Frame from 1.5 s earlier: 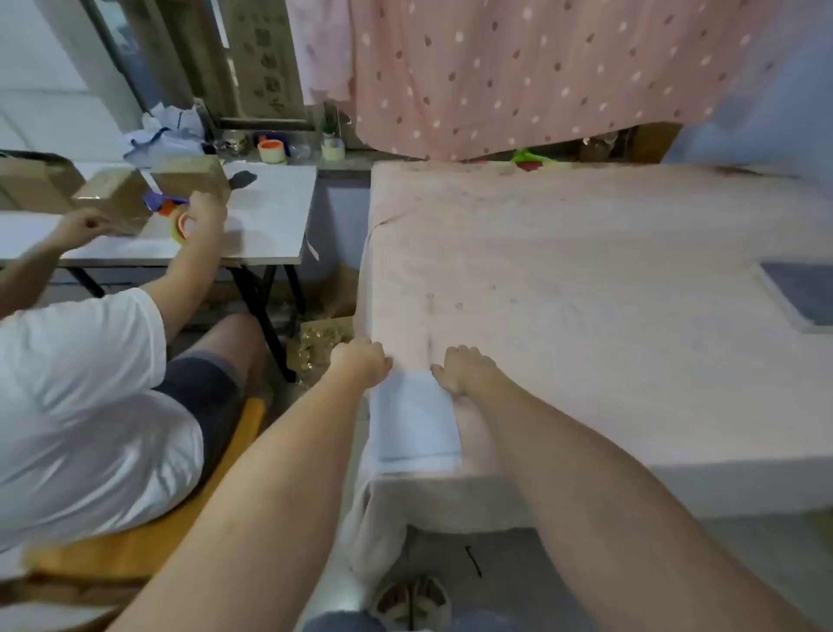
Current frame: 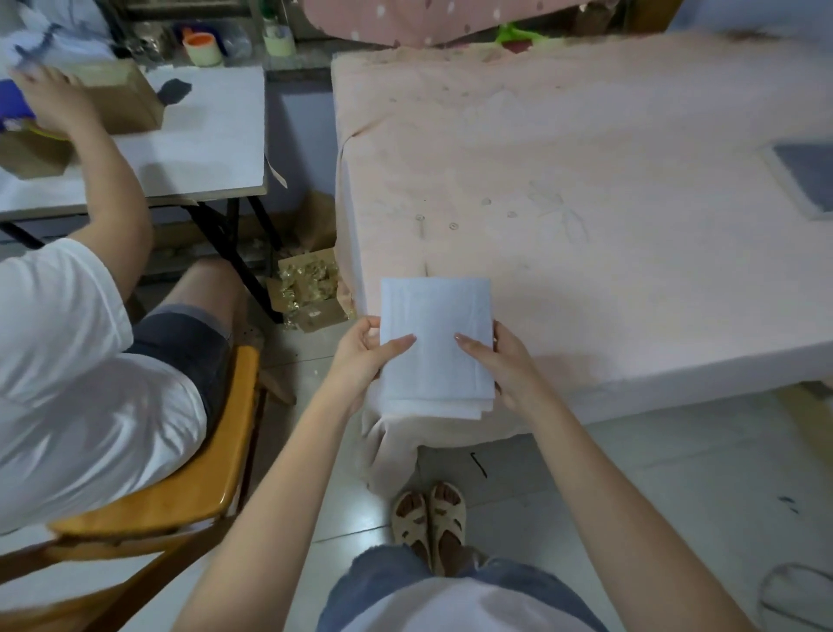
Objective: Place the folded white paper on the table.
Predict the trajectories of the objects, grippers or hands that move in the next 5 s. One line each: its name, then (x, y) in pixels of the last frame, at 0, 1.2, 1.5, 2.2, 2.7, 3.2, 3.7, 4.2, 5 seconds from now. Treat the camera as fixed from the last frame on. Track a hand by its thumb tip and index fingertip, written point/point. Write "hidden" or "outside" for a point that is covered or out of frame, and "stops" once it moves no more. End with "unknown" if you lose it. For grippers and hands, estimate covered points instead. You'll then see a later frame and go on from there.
folded white paper: (436, 345) outside outside outside outside outside outside outside (756, 186)
left hand: (413, 340)/(397, 328) outside/(826, 399) outside outside outside outside outside outside/(821, 192) (736, 182)/(712, 180)
right hand: (456, 335)/(461, 323) outside outside outside outside outside outside outside (775, 185)/(770, 177)

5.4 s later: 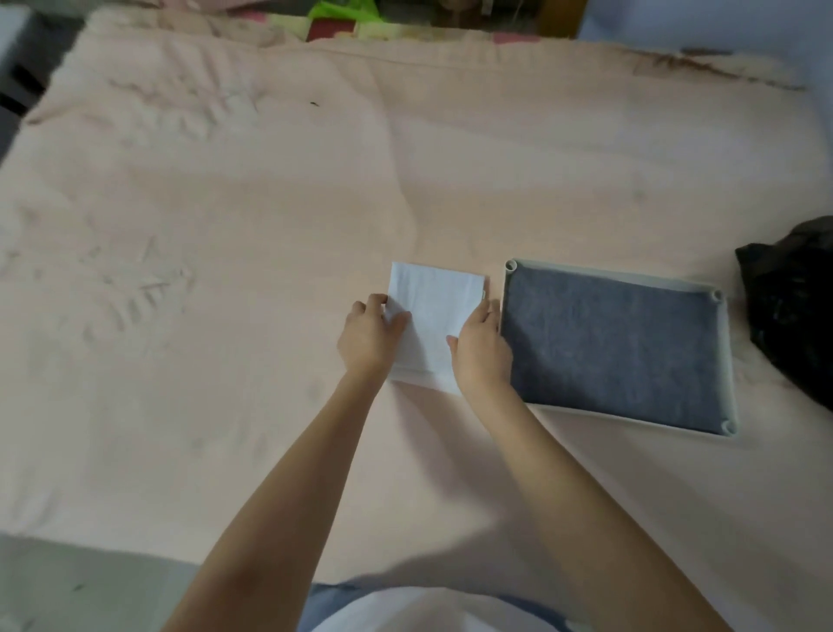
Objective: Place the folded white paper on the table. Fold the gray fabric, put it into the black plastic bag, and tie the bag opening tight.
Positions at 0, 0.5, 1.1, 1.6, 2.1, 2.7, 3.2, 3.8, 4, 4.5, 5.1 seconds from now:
gray fabric: (616, 348) (616, 348) (616, 348) (616, 348) (616, 348) (616, 348) (616, 348) (616, 348) (616, 348) (609, 383) (607, 422)
beige perforated plastic tray: (617, 347) (617, 347) (617, 347) (617, 347) (617, 347) (617, 347) (617, 347) (617, 347) (611, 344) (615, 383) (617, 427)
left hand: (402, 313)/(382, 302) (435, 308)/(433, 276) (403, 299)/(394, 266) (403, 296)/(395, 267) (423, 324)/(420, 289) (411, 326)/(405, 294) (445, 338)/(439, 299) (541, 382)/(529, 336) (537, 380)/(519, 337) (537, 422)/(510, 376) (543, 466)/(521, 414)
right hand: (454, 336)/(492, 300) (442, 307)/(459, 276) (427, 300)/(447, 267) (433, 302)/(457, 271) (443, 303)/(469, 273) (427, 327)/(451, 293) (502, 347)/(532, 317) (659, 396)/(695, 366) (689, 401)/(729, 371) (689, 449)/(730, 418) (702, 503)/(724, 477)

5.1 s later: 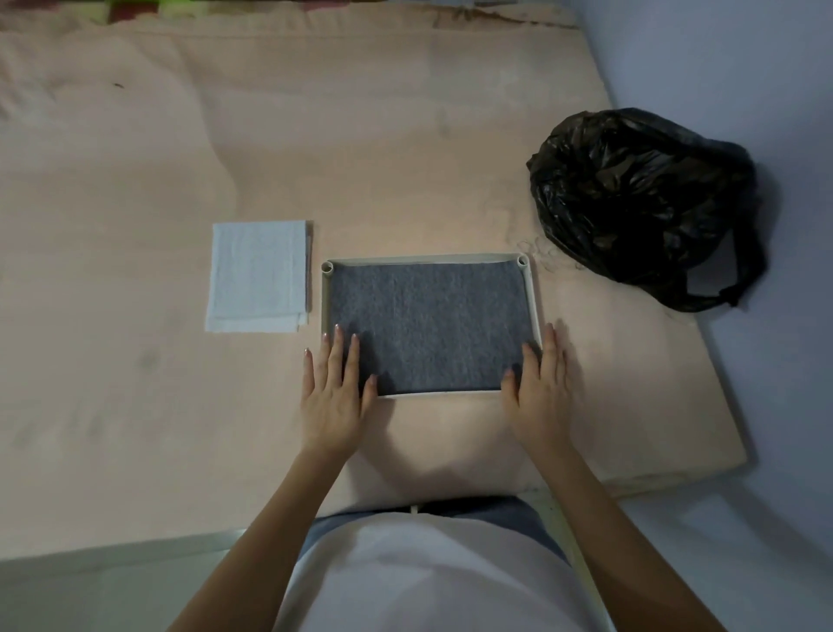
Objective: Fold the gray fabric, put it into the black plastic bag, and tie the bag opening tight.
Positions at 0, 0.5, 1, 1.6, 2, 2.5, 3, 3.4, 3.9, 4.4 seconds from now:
gray fabric: (431, 327) (417, 324) (414, 315) (418, 332) (406, 330) (408, 330) (405, 335) (405, 334) (396, 327) (397, 326)
left hand: (370, 374)/(350, 335) (509, 304)/(495, 286) (526, 287)/(482, 270) (469, 264)/(459, 272) (407, 299)/(401, 292) (402, 295)/(392, 278) (423, 309)/(411, 275) (420, 310)/(402, 273) (434, 346)/(424, 296) (427, 345)/(416, 295)
right hand: (513, 375)/(530, 350) (521, 377)/(544, 368) (519, 377)/(534, 368) (458, 381)/(468, 365) (417, 392)/(425, 373) (424, 368)/(418, 361) (429, 304)/(432, 272) (443, 309)/(448, 274) (443, 308)/(448, 273) (425, 350)/(430, 308)

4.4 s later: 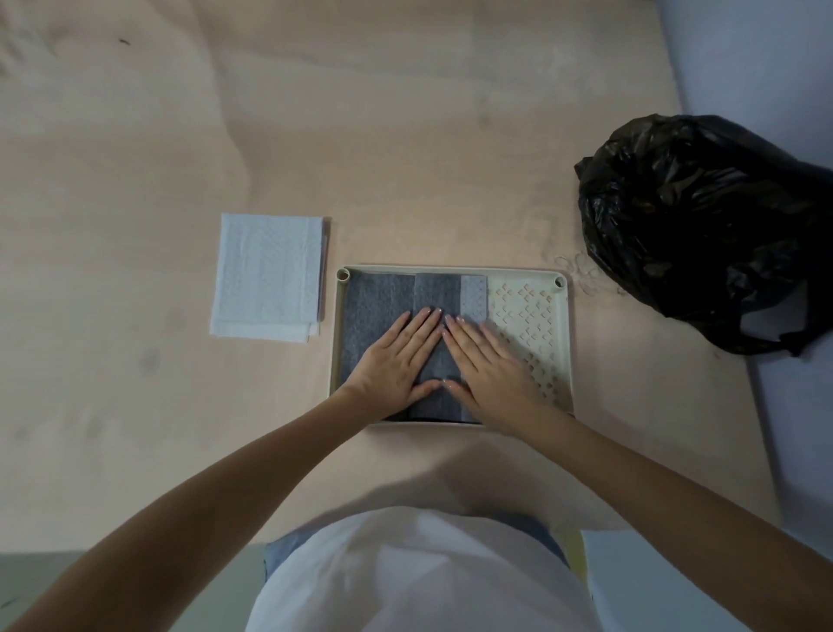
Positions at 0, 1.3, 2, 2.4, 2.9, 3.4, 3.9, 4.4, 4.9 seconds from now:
gray fabric: (414, 344) (433, 346) (438, 347) (438, 347) (440, 348) (463, 345) (476, 356) (477, 355) (468, 348)
left hand: (446, 374)/(438, 314) (457, 396)/(451, 325) (368, 294)/(359, 273) (375, 286)/(355, 270) (381, 287)/(373, 287) (444, 258)/(433, 276) (500, 265)/(482, 271) (509, 267)/(486, 282) (473, 343)/(476, 298)
right hand: (442, 377)/(451, 328) (477, 410)/(489, 343) (352, 367)/(396, 349) (352, 371)/(392, 360) (365, 375)/(387, 370) (446, 384)/(460, 411) (500, 388)/(508, 410) (505, 395)/(516, 405) (490, 388)/(500, 355)

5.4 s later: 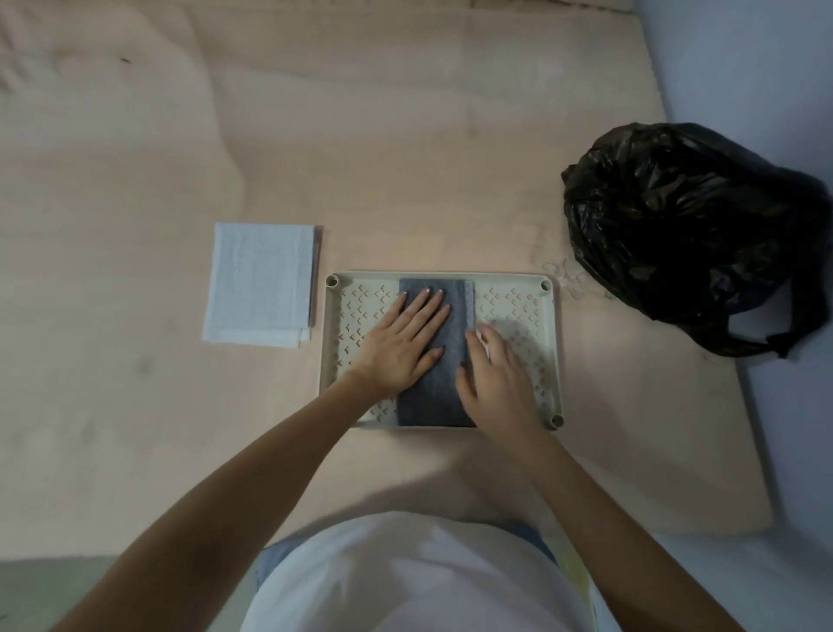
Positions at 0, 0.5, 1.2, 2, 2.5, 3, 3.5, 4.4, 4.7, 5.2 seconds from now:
gray fabric: (439, 352) (439, 352) (440, 354) (442, 352) (441, 350) (443, 352) (439, 351) (433, 329) (433, 333) (435, 347)
left hand: (444, 346)/(443, 301) (443, 344)/(436, 302) (434, 332)/(421, 292) (447, 362)/(433, 310) (433, 401)/(430, 333) (435, 401)/(433, 336) (414, 340)/(397, 323) (390, 298)/(397, 307) (392, 289)/(398, 308) (402, 312)/(401, 316)
right hand: (459, 365)/(470, 332) (443, 328)/(450, 291) (449, 330)/(457, 294) (450, 386)/(461, 336) (446, 411)/(459, 335) (456, 389)/(464, 330) (454, 345)/(472, 335) (480, 295)/(468, 310) (486, 276)/(465, 307) (465, 326)/(459, 312)

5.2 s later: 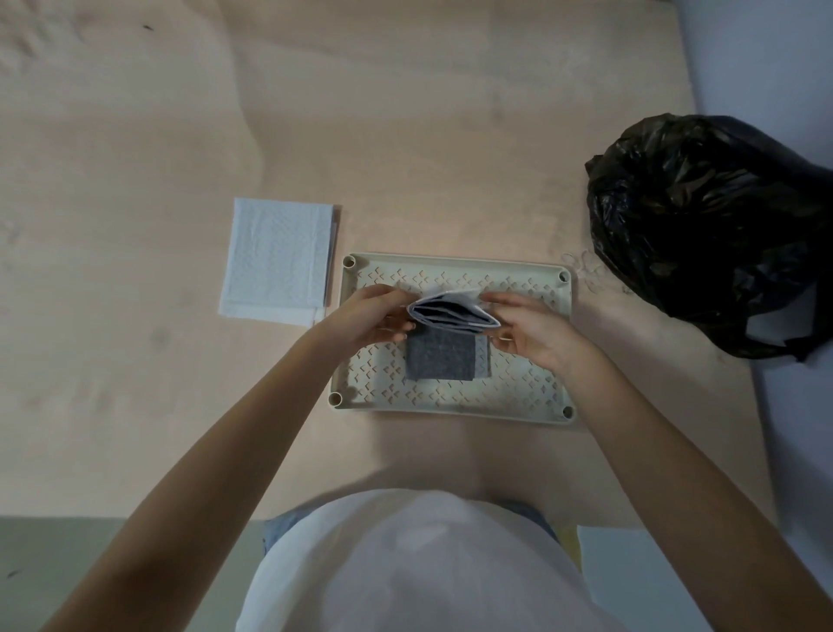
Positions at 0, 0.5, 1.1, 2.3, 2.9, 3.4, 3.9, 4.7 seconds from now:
gray fabric: (449, 334) (448, 342) (452, 345) (447, 347) (446, 346) (444, 348) (441, 345) (465, 341)
left hand: (419, 297)/(417, 301) (428, 345)/(417, 313) (444, 364)/(439, 310) (442, 352)/(435, 300) (441, 352)/(433, 301) (440, 355)/(427, 301) (434, 334)/(408, 326) (444, 344)/(430, 319)
right hand: (481, 314)/(475, 300) (470, 354)/(479, 310) (465, 356)/(472, 307) (453, 360)/(461, 311) (444, 367)/(454, 319) (445, 368)/(451, 317) (447, 370)/(453, 317) (472, 353)/(482, 336)

